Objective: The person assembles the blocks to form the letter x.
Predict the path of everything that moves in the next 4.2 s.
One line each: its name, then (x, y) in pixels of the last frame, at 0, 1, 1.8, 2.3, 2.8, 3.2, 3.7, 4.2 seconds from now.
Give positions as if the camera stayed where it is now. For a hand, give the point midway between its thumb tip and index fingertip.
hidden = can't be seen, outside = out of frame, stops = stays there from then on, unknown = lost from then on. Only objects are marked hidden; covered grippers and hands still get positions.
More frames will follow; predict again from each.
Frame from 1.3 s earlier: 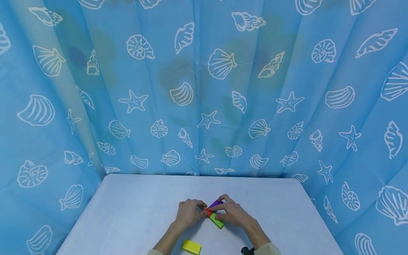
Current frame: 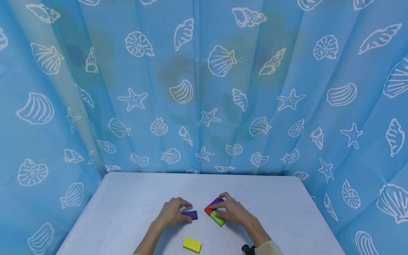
dark purple rectangular block: (190, 215) (190, 215) (190, 215) (190, 215) (190, 214) (192, 213) (194, 210) (197, 205)
left hand: (196, 209) (196, 213) (196, 213) (196, 212) (196, 211) (197, 209) (199, 206) (200, 201)

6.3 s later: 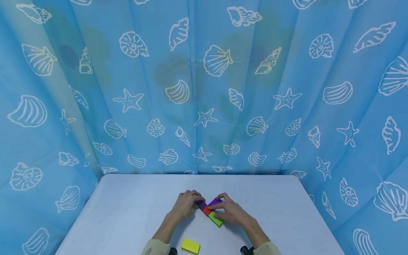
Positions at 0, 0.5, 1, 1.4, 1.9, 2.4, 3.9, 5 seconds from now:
left hand: (205, 200) (205, 200) (205, 200) (205, 200) (207, 199) (203, 202) (204, 211) (205, 221)

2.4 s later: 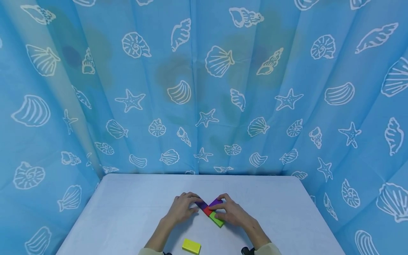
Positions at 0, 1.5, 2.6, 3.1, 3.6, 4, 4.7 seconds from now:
left hand: (204, 202) (205, 211) (206, 221) (206, 227) (203, 233) (201, 237) (199, 241)

